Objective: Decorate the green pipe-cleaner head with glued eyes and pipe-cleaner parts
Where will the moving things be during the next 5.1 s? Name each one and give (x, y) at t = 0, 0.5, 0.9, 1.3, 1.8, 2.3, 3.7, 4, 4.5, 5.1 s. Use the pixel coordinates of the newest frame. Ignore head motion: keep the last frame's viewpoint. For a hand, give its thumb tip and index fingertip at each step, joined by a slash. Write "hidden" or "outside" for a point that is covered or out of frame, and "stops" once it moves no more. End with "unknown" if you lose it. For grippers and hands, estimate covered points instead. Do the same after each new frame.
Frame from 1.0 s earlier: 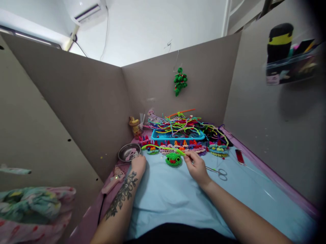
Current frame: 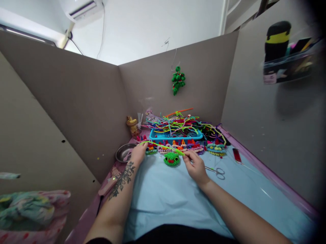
lime green pipe cleaner: (166, 147) (163, 152) (162, 160) (165, 163) (167, 162) (168, 162) (169, 161) stops
left hand: (145, 150)/(150, 145) (169, 157)/(169, 152) (162, 156)/(163, 152) (167, 160)/(167, 158) (170, 160)/(169, 161) (171, 161)/(171, 163) (171, 160)/(170, 160) (170, 159)/(170, 161) (170, 161)/(170, 160) (171, 162)/(170, 160)
right hand: (184, 156)/(182, 157) (181, 156)/(179, 160) (178, 158)/(178, 165) (178, 160)/(177, 164) (177, 161)/(176, 165) (176, 161)/(175, 164) (176, 161)/(177, 163) (177, 162)/(177, 164) (174, 163)/(172, 164) (173, 163)/(174, 165)

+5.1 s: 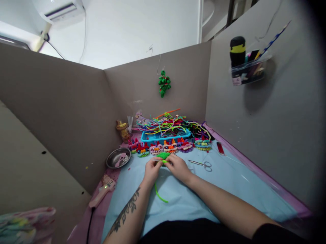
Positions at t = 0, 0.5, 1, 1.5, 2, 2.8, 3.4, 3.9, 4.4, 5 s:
lime green pipe cleaner: (162, 162) (162, 159) (163, 161) (162, 161) (162, 160) (163, 147) (163, 148) (163, 148) (162, 160) (163, 163)
left hand: (163, 161)/(162, 160) (162, 160)/(161, 159) (164, 161)/(164, 162) (161, 160)/(161, 160) (160, 159)/(159, 157) (157, 183)/(159, 185) (153, 182)/(155, 185) (144, 151)/(146, 151) (162, 158)/(162, 160) (164, 162)/(161, 163)
right hand: (165, 162)/(166, 164) (168, 159)/(168, 160) (171, 160)/(169, 161) (167, 162)/(166, 159) (167, 160)/(166, 161) (175, 151)/(174, 153) (174, 152)/(173, 154) (172, 153)/(172, 155) (167, 160)/(167, 165) (166, 162)/(167, 167)

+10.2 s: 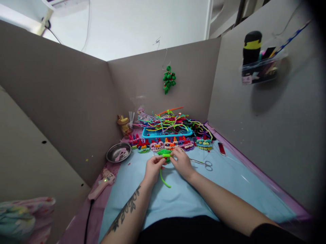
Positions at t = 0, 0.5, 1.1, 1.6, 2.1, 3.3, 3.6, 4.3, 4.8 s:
right hand: (172, 156)/(170, 157) (172, 158)/(170, 159) (166, 160)/(164, 157) (168, 157)/(167, 157) (170, 157)/(168, 158) (167, 158)/(166, 160) (168, 157)/(167, 159) (170, 156)/(168, 157) (171, 159)/(170, 161)

